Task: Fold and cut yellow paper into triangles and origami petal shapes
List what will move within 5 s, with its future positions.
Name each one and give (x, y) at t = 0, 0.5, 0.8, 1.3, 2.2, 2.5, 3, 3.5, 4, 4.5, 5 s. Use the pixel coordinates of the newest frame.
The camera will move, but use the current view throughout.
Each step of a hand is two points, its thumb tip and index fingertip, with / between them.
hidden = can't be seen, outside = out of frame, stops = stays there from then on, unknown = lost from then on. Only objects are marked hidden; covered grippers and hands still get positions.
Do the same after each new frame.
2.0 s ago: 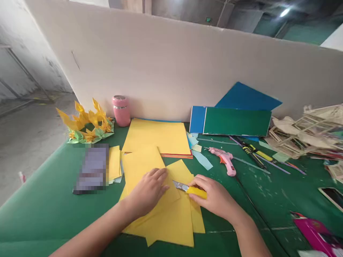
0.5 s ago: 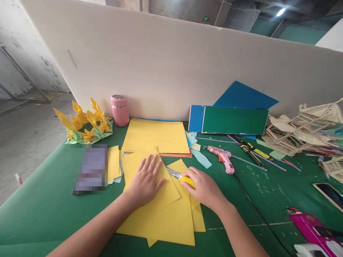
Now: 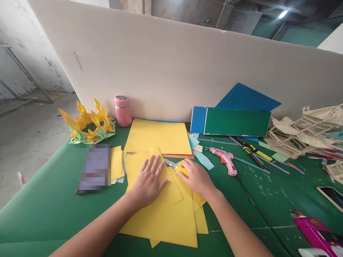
yellow utility knife: (178, 168) (173, 160) (171, 156) (181, 148) (194, 152) stops
stack of cut yellow paper: (170, 218) (170, 218) (170, 218) (170, 218) (161, 204) (166, 210) (167, 207) (164, 204) (162, 205) (180, 171) (175, 168)
yellow paper sheet: (162, 193) (162, 194) (162, 194) (153, 188) (152, 194) hidden hidden hidden hidden hidden hidden
left hand: (168, 180)/(165, 162) (169, 181)/(165, 162) (169, 181)/(164, 162) (153, 166)/(148, 150) (134, 172)/(131, 159) (152, 240)/(146, 190) (159, 223)/(155, 182) (159, 210)/(156, 173) (154, 183)/(159, 177) (151, 169)/(145, 142) (155, 169)/(148, 159)
right hand: (179, 169)/(178, 170) (174, 163)/(174, 162) (172, 158)/(172, 157) (182, 150)/(181, 147) (192, 178)/(186, 168) (181, 189)/(178, 171) (184, 185)/(184, 164) (178, 193)/(176, 169) (183, 187)/(190, 160) (212, 173)/(208, 170) (196, 172)/(196, 159)

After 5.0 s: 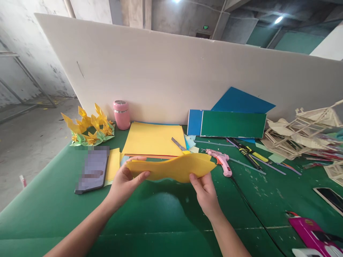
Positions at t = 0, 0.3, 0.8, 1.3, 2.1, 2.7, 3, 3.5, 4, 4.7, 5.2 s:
stack of cut yellow paper: (170, 168) (168, 171) (159, 178) (159, 190) (153, 195) (156, 191) (159, 188) (161, 195) (161, 197) (163, 215) (163, 213)
yellow paper sheet: hidden hidden hidden hidden hidden hidden hidden hidden (163, 194) (169, 183) (160, 175)
left hand: (150, 169)/(145, 160) (151, 174)/(146, 171) (146, 181)/(146, 176) (141, 187)/(143, 174) (131, 190)/(143, 170) (134, 175)/(154, 163) (142, 169)/(156, 164) (144, 169)/(159, 166) (149, 168)/(161, 166) (146, 176)/(146, 193) (163, 193)/(160, 206)
right hand: (191, 173)/(191, 160) (188, 172)/(186, 168) (187, 171)/(187, 173) (183, 170)/(188, 179) (165, 168)/(164, 157) (180, 170)/(182, 176) (185, 170)/(184, 174) (178, 170)/(179, 171) (182, 169)/(184, 177) (192, 165)/(190, 169) (186, 170)/(187, 173)

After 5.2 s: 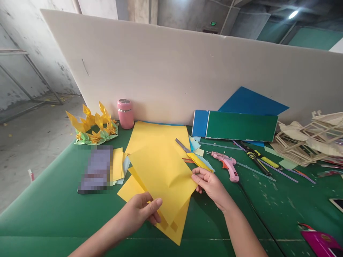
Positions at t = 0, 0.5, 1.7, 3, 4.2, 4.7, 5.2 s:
stack of cut yellow paper: (166, 219) (155, 217) stops
yellow paper sheet: (163, 177) (169, 165) (162, 179) (159, 184) (172, 199) (173, 201) (175, 200)
left hand: (167, 197)/(163, 209) (161, 196)/(158, 188) (148, 174)/(143, 161) (153, 186)/(149, 178) (147, 177)/(147, 175) (146, 176)/(146, 176) (141, 175)/(145, 176)
right hand: (190, 174)/(191, 176) (194, 169)/(195, 168) (160, 211)/(152, 212) (168, 169)/(169, 171) (173, 178)/(174, 186) (175, 177)/(175, 185) (177, 177)/(175, 183)

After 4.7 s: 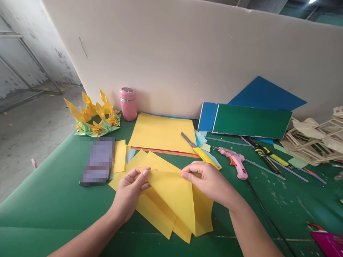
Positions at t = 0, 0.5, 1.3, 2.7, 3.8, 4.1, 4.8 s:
yellow paper sheet: (180, 196) (181, 196) (182, 196) (167, 163) (171, 168) stops
left hand: (150, 170)/(149, 170) (146, 169)/(149, 170) (147, 169)/(145, 172) (164, 177)/(164, 174) (160, 181)/(151, 170) (158, 179)/(161, 177) (157, 178)/(162, 175)
right hand: (181, 172)/(181, 181) (183, 172)/(180, 178) (185, 170)/(182, 177) (159, 185)/(158, 174) (163, 181)/(160, 174) stops

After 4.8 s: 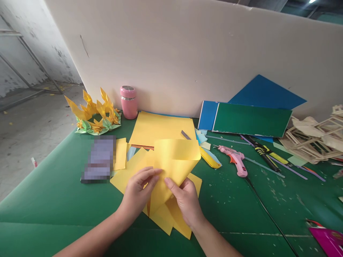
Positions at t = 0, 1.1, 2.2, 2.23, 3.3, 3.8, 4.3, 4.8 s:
yellow paper sheet: (171, 165) (166, 168) (167, 169) (166, 169) (167, 169) (165, 172) (167, 171) (165, 170)
left hand: (158, 175)/(162, 172) (150, 182)/(159, 172) (147, 194)/(158, 172) (146, 194)/(158, 172) stops
right hand: (165, 176)/(163, 172) (158, 196)/(148, 202) (151, 210)/(139, 214) (151, 210)/(139, 214) (151, 210)/(138, 214) (179, 181)/(167, 188) (200, 170)/(186, 171) (204, 173)/(189, 166)

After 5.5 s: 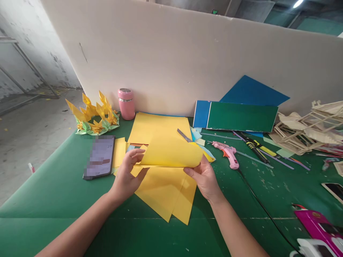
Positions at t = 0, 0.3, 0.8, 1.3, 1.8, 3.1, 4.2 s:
yellow paper sheet: (171, 154) (163, 186) (159, 181) (160, 181) (162, 177) (161, 169) (162, 169)
left hand: (146, 164)/(144, 153) (137, 166)/(146, 175) (137, 164)/(148, 169) (147, 168)/(154, 161) (142, 173)/(164, 167) (156, 169)/(161, 171) (153, 164)/(160, 170)
right hand: (185, 166)/(188, 145) (179, 172)/(178, 178) (180, 173)/(172, 178) (178, 184)/(172, 178) (181, 178)/(173, 182) (173, 167)/(182, 172) (172, 165)/(183, 172)

